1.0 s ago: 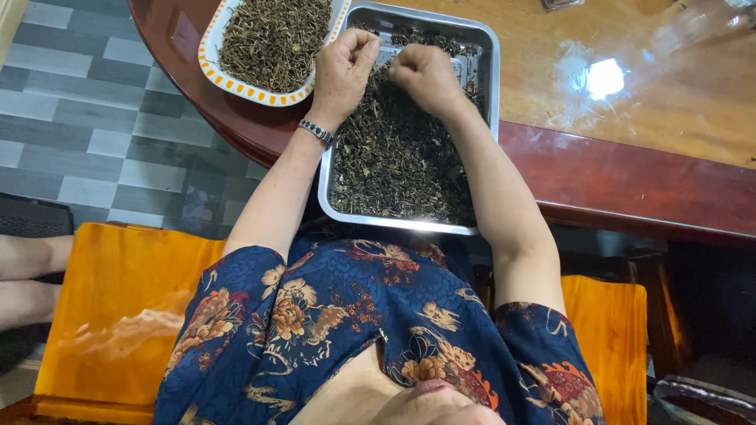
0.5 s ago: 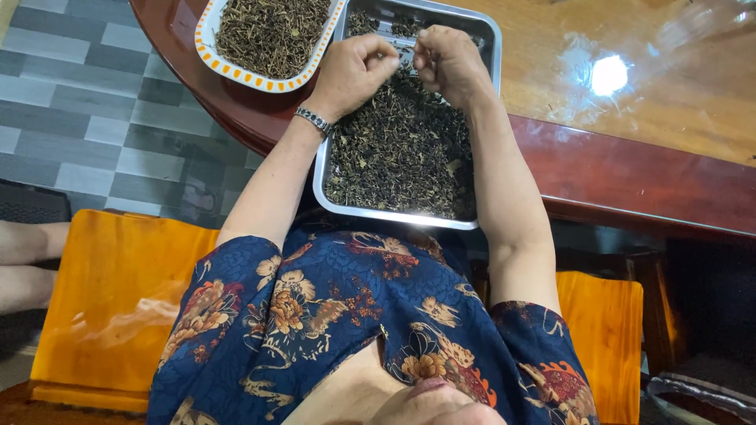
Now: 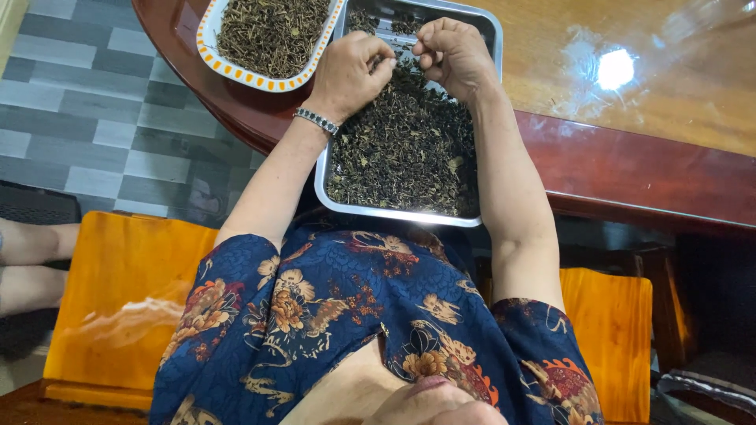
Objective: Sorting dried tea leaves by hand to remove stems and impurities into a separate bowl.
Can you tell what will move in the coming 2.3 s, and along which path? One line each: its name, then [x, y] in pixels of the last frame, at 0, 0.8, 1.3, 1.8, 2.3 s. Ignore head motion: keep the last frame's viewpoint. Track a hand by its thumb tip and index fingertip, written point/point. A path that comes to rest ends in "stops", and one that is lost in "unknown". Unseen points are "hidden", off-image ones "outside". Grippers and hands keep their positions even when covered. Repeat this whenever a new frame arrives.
pinch of dried tea stems: [412, 44] [421, 44] [387, 77] [407, 55] [413, 33]
left hand: [391, 61]/[388, 66] [379, 89]/[377, 85] [379, 84]/[371, 91] [375, 67]/[378, 70] [378, 53]/[379, 58]
right hand: [423, 42]/[423, 36] [434, 54]/[432, 37] [388, 85]/[390, 68] [410, 52]/[415, 65] [418, 30]/[420, 37]

